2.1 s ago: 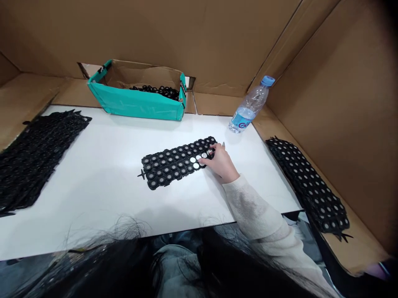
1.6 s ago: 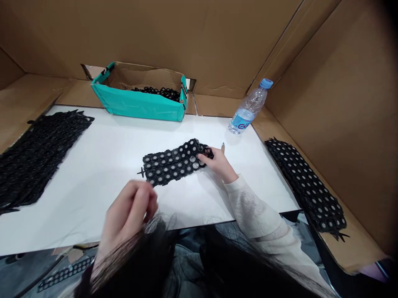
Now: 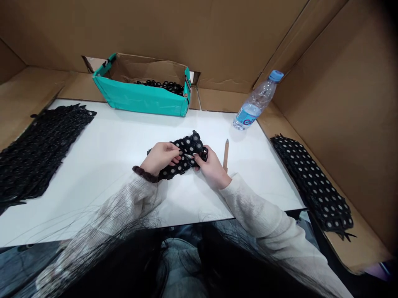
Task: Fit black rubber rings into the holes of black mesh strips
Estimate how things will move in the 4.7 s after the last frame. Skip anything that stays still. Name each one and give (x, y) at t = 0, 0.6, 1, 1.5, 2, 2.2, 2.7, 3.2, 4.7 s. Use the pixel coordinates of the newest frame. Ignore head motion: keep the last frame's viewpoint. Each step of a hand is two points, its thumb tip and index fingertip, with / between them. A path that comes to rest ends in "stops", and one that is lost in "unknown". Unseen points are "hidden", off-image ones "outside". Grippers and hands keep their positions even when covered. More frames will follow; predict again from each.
black perforated mesh strip: (185, 154) (189, 154) (186, 148) (185, 156) (188, 157) (188, 154) (189, 144) (186, 154) (188, 145)
left hand: (179, 152)/(180, 154) (184, 151)/(184, 153) (194, 162)/(189, 166) (167, 141)/(166, 147) (181, 147)/(186, 143) (185, 145)/(181, 153) (187, 159)/(181, 160) (173, 148)/(174, 152) (185, 163)/(186, 165)
right hand: (193, 154)/(198, 152) (194, 163)/(195, 156) (191, 162)/(194, 152) (199, 157)/(199, 157) (197, 158)/(199, 151) (196, 156)/(198, 151) (188, 158)/(191, 151) (191, 155)/(194, 151) (189, 160)/(192, 156)

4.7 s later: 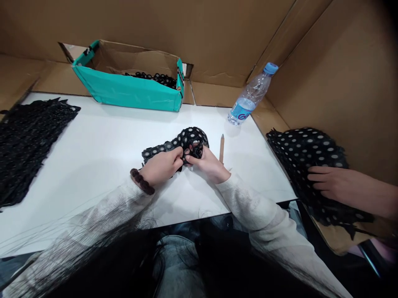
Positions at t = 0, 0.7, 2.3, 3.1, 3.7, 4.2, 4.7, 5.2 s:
black perforated mesh strip: (183, 142) (180, 154) (189, 147) (193, 143) (192, 139) (192, 141) (193, 138) (194, 138)
left hand: (181, 159)/(181, 162) (171, 140)/(172, 143) (159, 136)/(162, 138) (191, 156)/(181, 164) (175, 149)/(178, 152) (169, 134)/(169, 143) (182, 148)/(176, 148) (181, 150)/(179, 149)
right hand: (184, 157)/(188, 152) (186, 155)/(190, 149) (191, 145)/(196, 143) (187, 153)/(192, 156) (191, 144)/(192, 146) (188, 147)/(191, 145) (186, 150)/(186, 143) (186, 151)/(185, 145)

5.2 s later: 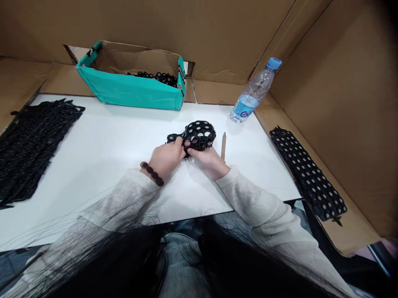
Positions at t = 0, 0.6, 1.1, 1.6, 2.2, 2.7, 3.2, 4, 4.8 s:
left hand: (183, 148)/(180, 147) (176, 143)/(175, 144) (176, 147)/(176, 147) (171, 132)/(167, 140) (184, 148)/(181, 144) (181, 143)/(182, 142) (157, 126)/(157, 130) (173, 132)/(175, 142) (181, 147)/(179, 146)
right hand: (187, 149)/(187, 143) (186, 148)/(188, 148) (186, 142)/(184, 149) (187, 139)/(186, 144) (188, 145)/(187, 145) (187, 145)/(184, 144) (194, 141)/(192, 142) (186, 142)/(186, 146) (185, 145)/(183, 144)

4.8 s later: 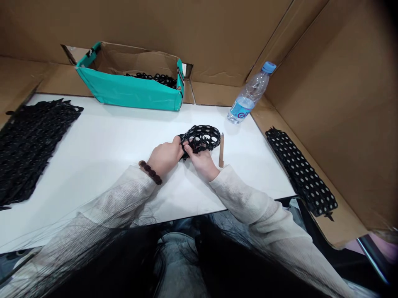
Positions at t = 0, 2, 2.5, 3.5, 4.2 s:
left hand: (181, 147)/(178, 146) (137, 21)/(138, 40) (182, 121)/(170, 132) (176, 149)/(177, 157) (134, 76)/(136, 83)
right hand: (185, 145)/(182, 144) (183, 144)/(184, 149) (184, 145)/(184, 153) (185, 149)/(182, 147) (187, 150)/(181, 144)

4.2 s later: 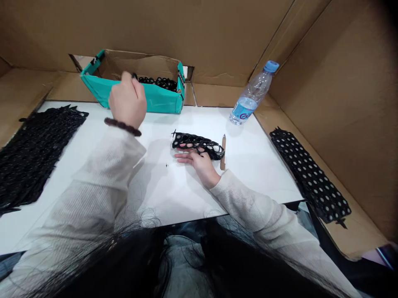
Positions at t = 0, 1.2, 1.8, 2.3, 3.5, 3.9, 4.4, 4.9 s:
black perforated mesh strip: (197, 145) (201, 133) (199, 130) (199, 142) (188, 155) (186, 156) (191, 154) (202, 148)
left hand: (134, 82)/(137, 88) (185, 135)/(178, 132) (168, 134)/(164, 125) (163, 141)/(154, 131) (177, 142)/(174, 134) (165, 137)/(169, 135) (172, 142)/(169, 151) (169, 143)/(164, 155)
right hand: (187, 152)/(182, 147) (190, 137)/(183, 145) (226, 123)/(213, 114) (243, 133)/(241, 129) (178, 148)/(181, 155) (183, 147)/(183, 153) (182, 145)/(189, 157) (173, 157)/(173, 152)

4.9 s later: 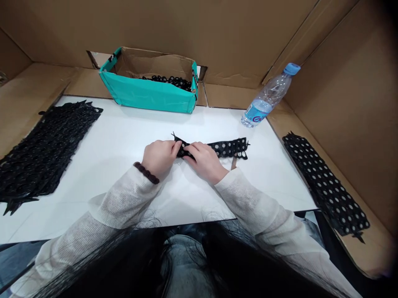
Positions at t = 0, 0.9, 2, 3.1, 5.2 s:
black perforated mesh strip: (215, 149) (213, 137) (210, 143) (211, 144) (195, 179)
left hand: (181, 142)/(175, 154) (182, 140)/(179, 140) (184, 145)/(182, 142) (173, 138)/(177, 142) unknown
right hand: (185, 157)/(184, 152) (197, 135)/(194, 121) (189, 145)/(190, 149) (195, 144)/(194, 148) (241, 176)/(242, 168)

